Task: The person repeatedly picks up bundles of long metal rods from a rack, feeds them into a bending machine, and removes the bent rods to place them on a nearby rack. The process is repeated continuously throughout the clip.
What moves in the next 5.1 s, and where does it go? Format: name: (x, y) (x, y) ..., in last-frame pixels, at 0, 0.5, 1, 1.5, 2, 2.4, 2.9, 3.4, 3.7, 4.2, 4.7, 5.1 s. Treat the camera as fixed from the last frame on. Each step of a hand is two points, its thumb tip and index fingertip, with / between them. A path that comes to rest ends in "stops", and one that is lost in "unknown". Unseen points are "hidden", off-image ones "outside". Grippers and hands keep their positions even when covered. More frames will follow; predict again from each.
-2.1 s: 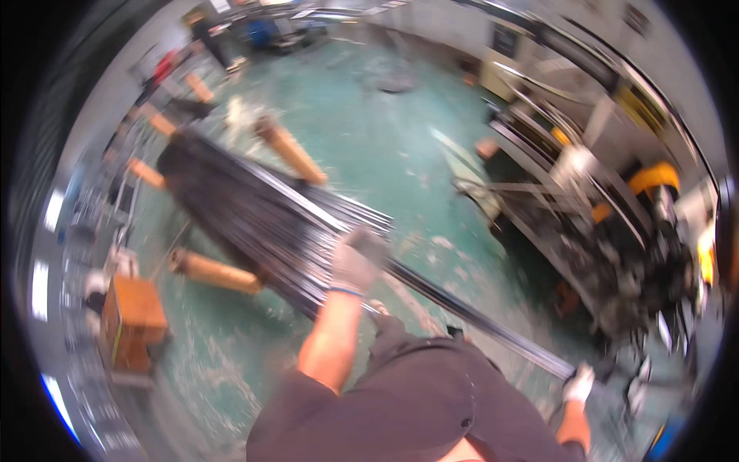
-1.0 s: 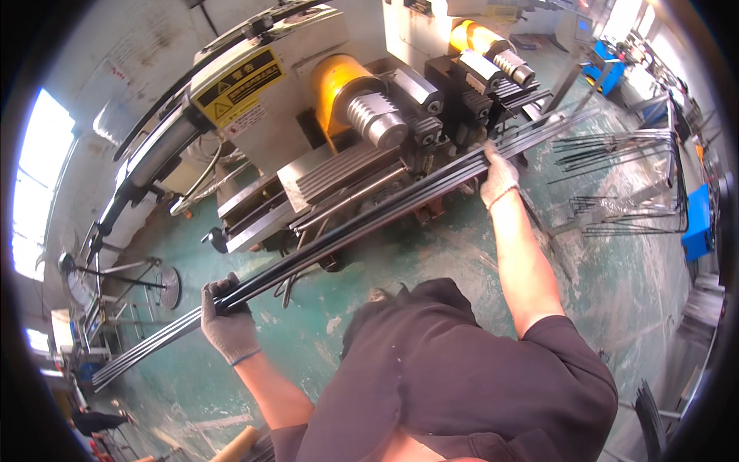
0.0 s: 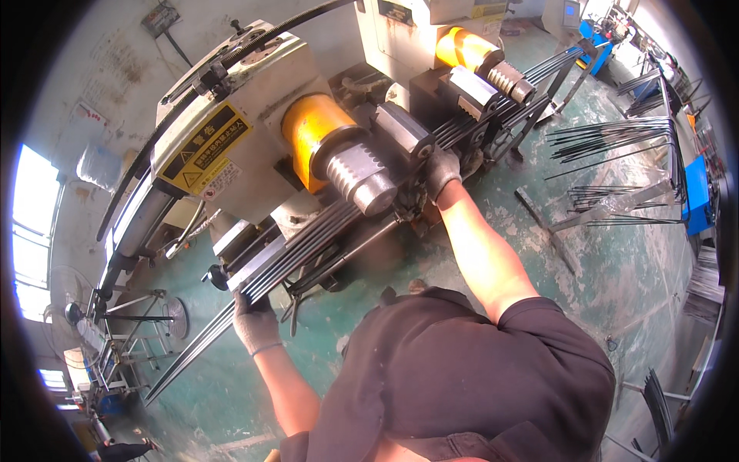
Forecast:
bundle of long dark metal rods: (404, 169) (405, 173) (402, 180) (337, 222) (280, 274) (285, 273) (270, 283) (264, 290) (266, 287) (310, 266) (434, 136) (434, 136)
left hand: (235, 293)/(241, 283) (217, 299)/(224, 288) (246, 277)/(254, 266) (222, 328)/(227, 311) (171, 367)/(173, 357) (154, 386)/(158, 380) (157, 387)/(158, 382) (157, 383)/(159, 378) (156, 375)/(155, 369) (151, 380)/(157, 370) (195, 387)/(205, 378) (254, 348)/(265, 339)
right hand: (427, 139)/(423, 143) (445, 124)/(439, 135) (449, 122)/(441, 133) (469, 149)/(462, 152) (450, 277)/(451, 279) (422, 276)/(427, 286) (412, 270)/(416, 280) (411, 270)/(418, 281) (408, 267)/(413, 276) (419, 286)/(426, 292) (393, 291)/(405, 293) (434, 256)/(440, 256)

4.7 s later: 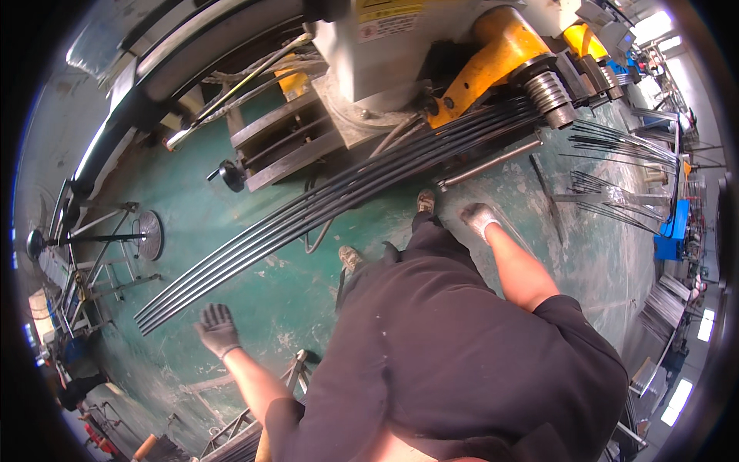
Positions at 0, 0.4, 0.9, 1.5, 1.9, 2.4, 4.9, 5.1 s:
bundle of long dark metal rods: (445, 141) (445, 141) (445, 141) (445, 141) (445, 141) (497, 85) (555, 88) (563, 88)
left hand: (193, 322)/(203, 309) (280, 264)/(292, 253) (405, 219)/(402, 219) (392, 231)/(389, 230) (327, 217)/(319, 209) (236, 136)/(218, 151) unknown
right hand: (457, 211)/(464, 217) (487, 188)/(488, 190) (521, 189)/(522, 196) (539, 193)/(539, 197) (616, 93)/(616, 92) (604, 60)/(613, 56) (642, 18)/(638, 14) (640, 18)/(637, 15)

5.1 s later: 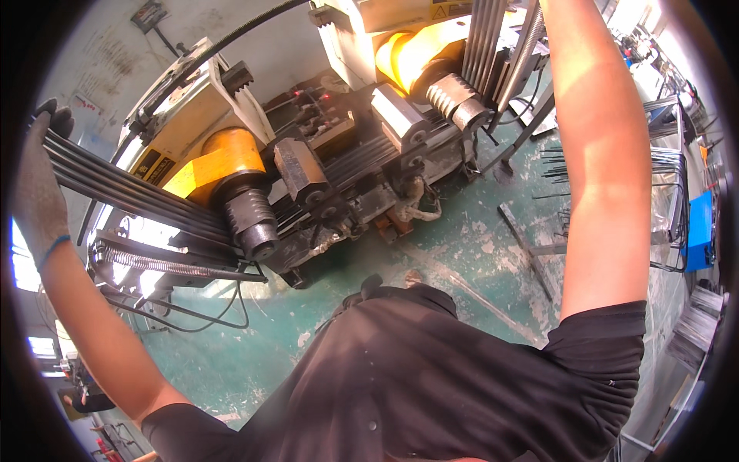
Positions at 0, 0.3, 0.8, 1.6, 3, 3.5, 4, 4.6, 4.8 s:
bundle of long dark metal rods: (358, 162) (355, 172) (363, 170) (391, 158) (654, 251) (671, 210) hidden hidden hidden
left hand: (45, 126)/(53, 111) (65, 144)/(69, 132) (65, 156)/(67, 144) (61, 165)/(69, 156) (508, 315)/(503, 312) (515, 310)/(505, 304) (504, 368)/(495, 362) (435, 442)/(428, 440) (436, 432)/(427, 432)
right hand: outside outside (490, 124)/(494, 122) (401, 141)/(407, 126) (668, 220)/(669, 223) (673, 190)/(671, 190) (560, 299)/(558, 293) (507, 308)/(508, 310) (475, 326)/(475, 325)

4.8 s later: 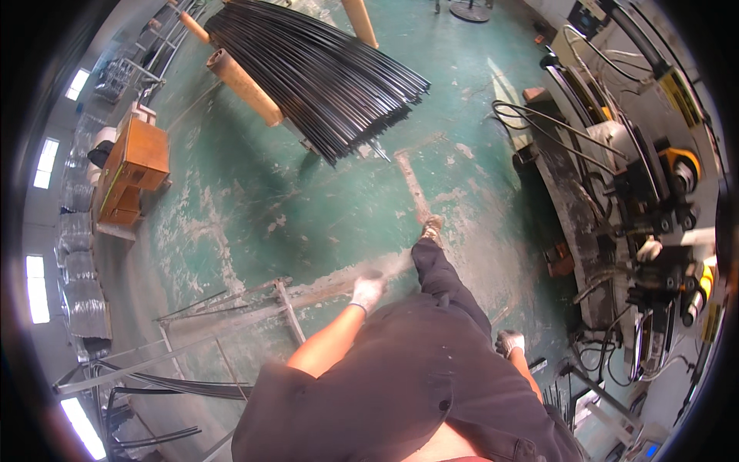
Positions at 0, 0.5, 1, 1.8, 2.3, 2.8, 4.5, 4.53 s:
left hand: (383, 285)/(382, 274) (328, 186)/(326, 185) (309, 174)/(307, 173) (320, 180)/(320, 178) (318, 168)/(318, 168) (314, 168)/(313, 169) (318, 156)/(318, 157) (318, 156)/(318, 157)
right hand: (500, 331)/(498, 332) (451, 154)/(455, 154) (383, 109)/(387, 104) (357, 117)/(367, 120) (364, 113)/(371, 118) (377, 115)/(392, 105) (370, 100)/(390, 97) (372, 102)/(390, 98)

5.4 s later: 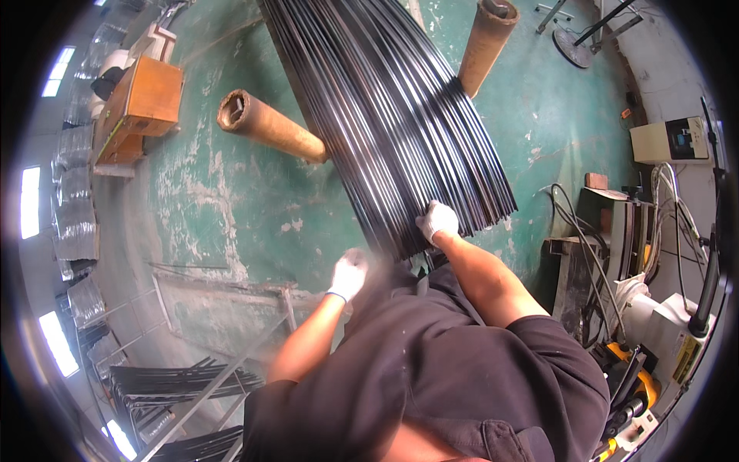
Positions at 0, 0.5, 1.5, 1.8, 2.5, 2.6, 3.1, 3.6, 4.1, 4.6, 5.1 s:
bundle of long dark metal rods: hidden hidden (389, 122) (415, 143) (442, 256) (456, 278) (488, 384) (560, 411) (601, 406) stops
left hand: (362, 262)/(360, 254) (370, 259)/(368, 253) (377, 254)/(376, 247) (401, 222)/(404, 218) (440, 219)/(445, 230) (459, 248)/(462, 256) (502, 330)/(496, 333) (633, 349)/(633, 346) (671, 304)/(670, 300) (657, 307)/(652, 310) (659, 282)/(656, 288)
right hand: (417, 220)/(432, 213) (430, 219)/(448, 204) (438, 203)/(438, 217) (476, 280)/(479, 296) (470, 371)/(475, 369) (480, 381)/(484, 377) (494, 439)/(497, 435) (525, 435)/(534, 429) (564, 447)/(565, 444) (594, 427)/(593, 424) (594, 427)/(595, 422)

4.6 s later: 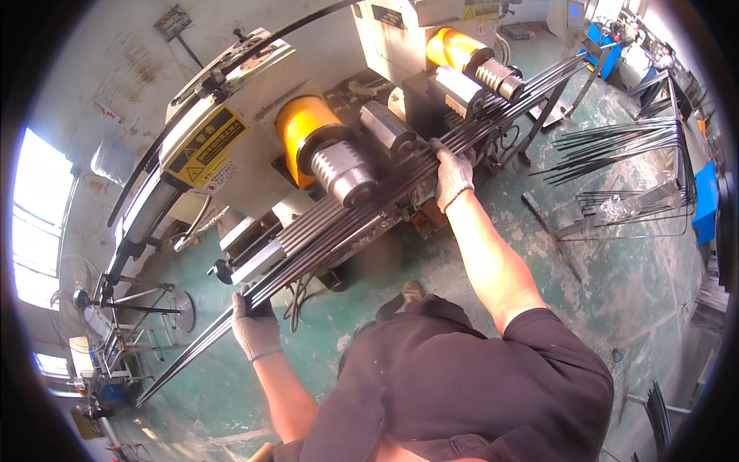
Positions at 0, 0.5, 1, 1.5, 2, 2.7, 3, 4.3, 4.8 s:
bundle of long dark metal rods: (390, 188) (404, 161) (394, 171) (398, 175) (408, 173) (413, 156) (417, 152) (278, 272) (362, 220)
left hand: (231, 295)/(242, 287) (225, 281)/(233, 270) (233, 275)/(240, 264) (211, 293)/(216, 286) (243, 271)/(246, 262) (243, 274)/(247, 265) (243, 276)/(250, 267) (148, 366)/(152, 365) (169, 359)/(165, 355)
right hand: (436, 140)/(434, 140) (439, 118)/(433, 123) (422, 137)/(414, 142) (443, 122)/(433, 132) (438, 128)/(430, 138) (449, 119)/(446, 133) (452, 117)/(454, 129) (405, 298)/(406, 302) (374, 310)/(378, 319)

